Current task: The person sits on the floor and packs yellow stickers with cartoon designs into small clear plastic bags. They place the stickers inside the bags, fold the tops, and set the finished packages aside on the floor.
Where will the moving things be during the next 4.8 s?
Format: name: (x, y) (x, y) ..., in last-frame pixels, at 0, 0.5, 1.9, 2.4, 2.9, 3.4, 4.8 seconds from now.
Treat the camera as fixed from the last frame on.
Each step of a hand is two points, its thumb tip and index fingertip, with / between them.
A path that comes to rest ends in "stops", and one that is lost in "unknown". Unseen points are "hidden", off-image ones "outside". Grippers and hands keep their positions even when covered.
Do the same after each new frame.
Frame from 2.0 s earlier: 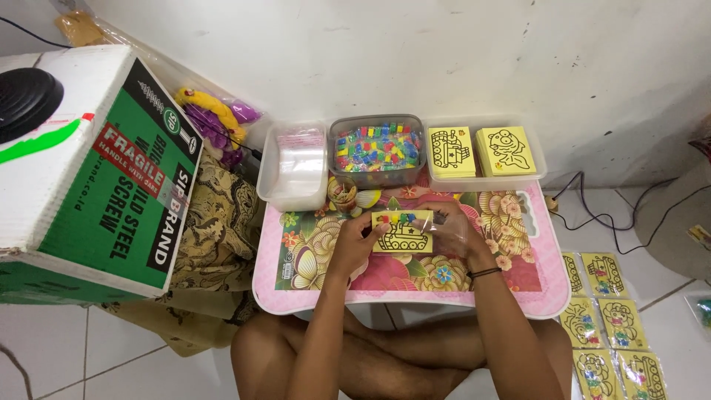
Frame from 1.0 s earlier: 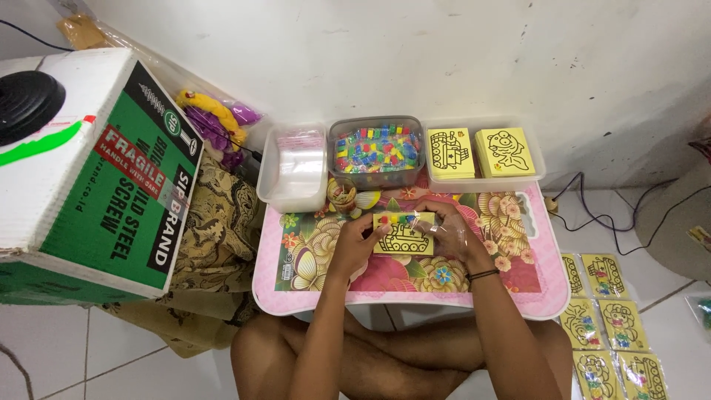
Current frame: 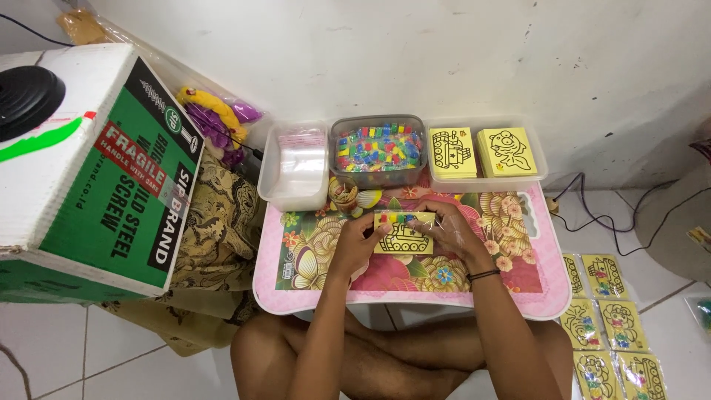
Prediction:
right hand: (408, 226)/(409, 219) (404, 225)/(410, 224) (367, 203)/(358, 191) (358, 199)/(352, 198) (363, 185)/(366, 182) (474, 179)/(481, 179) (472, 207)/(476, 207)

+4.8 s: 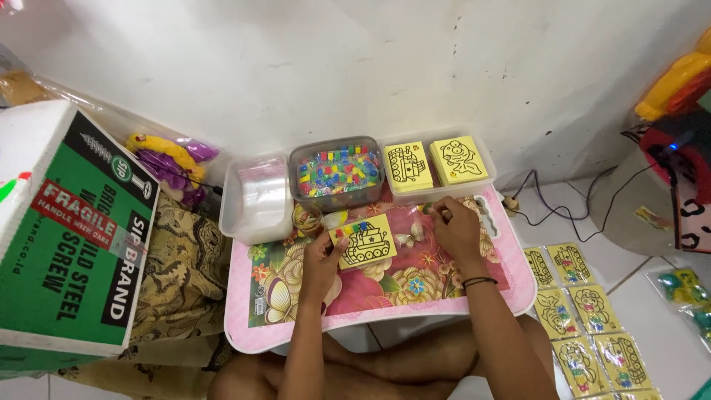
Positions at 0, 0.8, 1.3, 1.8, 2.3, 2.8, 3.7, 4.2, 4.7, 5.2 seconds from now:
right hand: (431, 214)/(434, 213) (429, 219)/(429, 212) (432, 211)/(429, 203) (433, 206)/(431, 206) (434, 208)/(435, 213) (432, 208)/(436, 213) (426, 210)/(430, 212) (423, 220)/(418, 213) (427, 225)/(423, 215) (439, 208)/(438, 203)

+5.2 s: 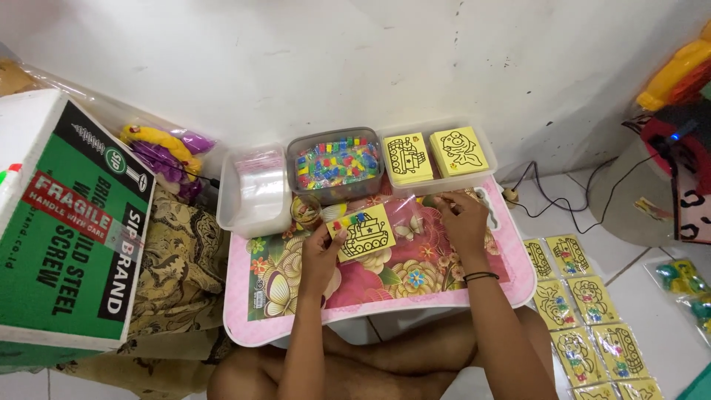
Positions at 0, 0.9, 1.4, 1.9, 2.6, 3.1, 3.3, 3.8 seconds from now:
right hand: (439, 200)/(439, 196) (442, 193)/(445, 201) (441, 196)/(443, 203) (424, 214)/(424, 206) (435, 203)/(439, 205) (439, 202)/(439, 201) (439, 204)/(438, 202) (441, 201)/(441, 198)

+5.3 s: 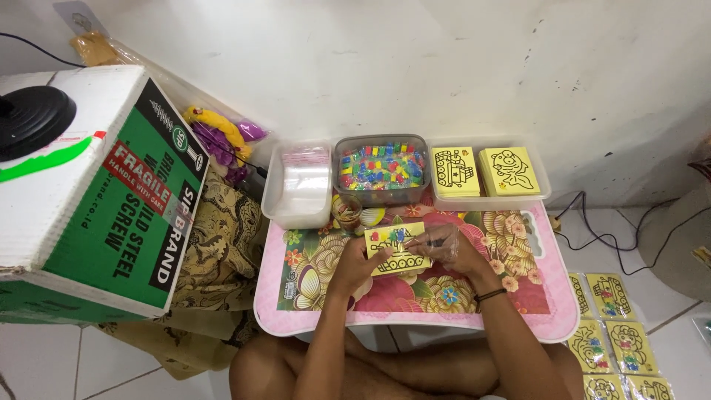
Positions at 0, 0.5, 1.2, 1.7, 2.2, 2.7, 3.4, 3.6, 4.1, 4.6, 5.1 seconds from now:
right hand: (412, 255)/(408, 247) (420, 243)/(419, 235) (427, 234)/(438, 223) (417, 247)/(415, 222) (420, 251)/(418, 223) (422, 255)/(417, 225) (417, 247)/(413, 227) (417, 251)/(412, 228) (418, 252)/(413, 228) (417, 251)/(412, 230) (417, 255)/(414, 234)

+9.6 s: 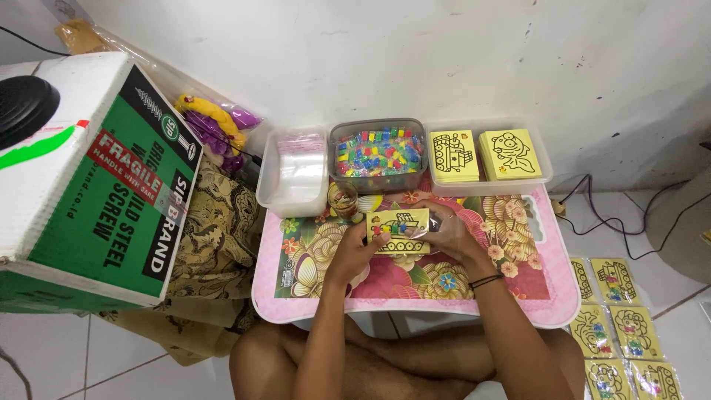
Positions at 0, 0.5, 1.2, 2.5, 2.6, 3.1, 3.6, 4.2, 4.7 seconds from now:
yellow tank sticker in a clear plastic bag: (398, 232) (398, 230) (390, 218) (387, 215) (385, 213) (382, 208) (423, 218) (417, 239) (418, 240)
left hand: (384, 236)/(386, 218) (385, 235)/(381, 214) (379, 227)/(379, 210) (375, 222)/(378, 217) (375, 222)/(377, 216) (374, 213)/(375, 211) (412, 231)/(406, 221) (395, 227)/(386, 199) (395, 219)/(396, 201)
right hand: (409, 237)/(411, 214) (411, 238)/(412, 216) (464, 189)/(438, 197) (448, 189)/(445, 218) (455, 191)/(452, 219) (432, 251)/(406, 214) (437, 220)/(439, 204) (435, 229)/(433, 202) (435, 232)/(439, 202)

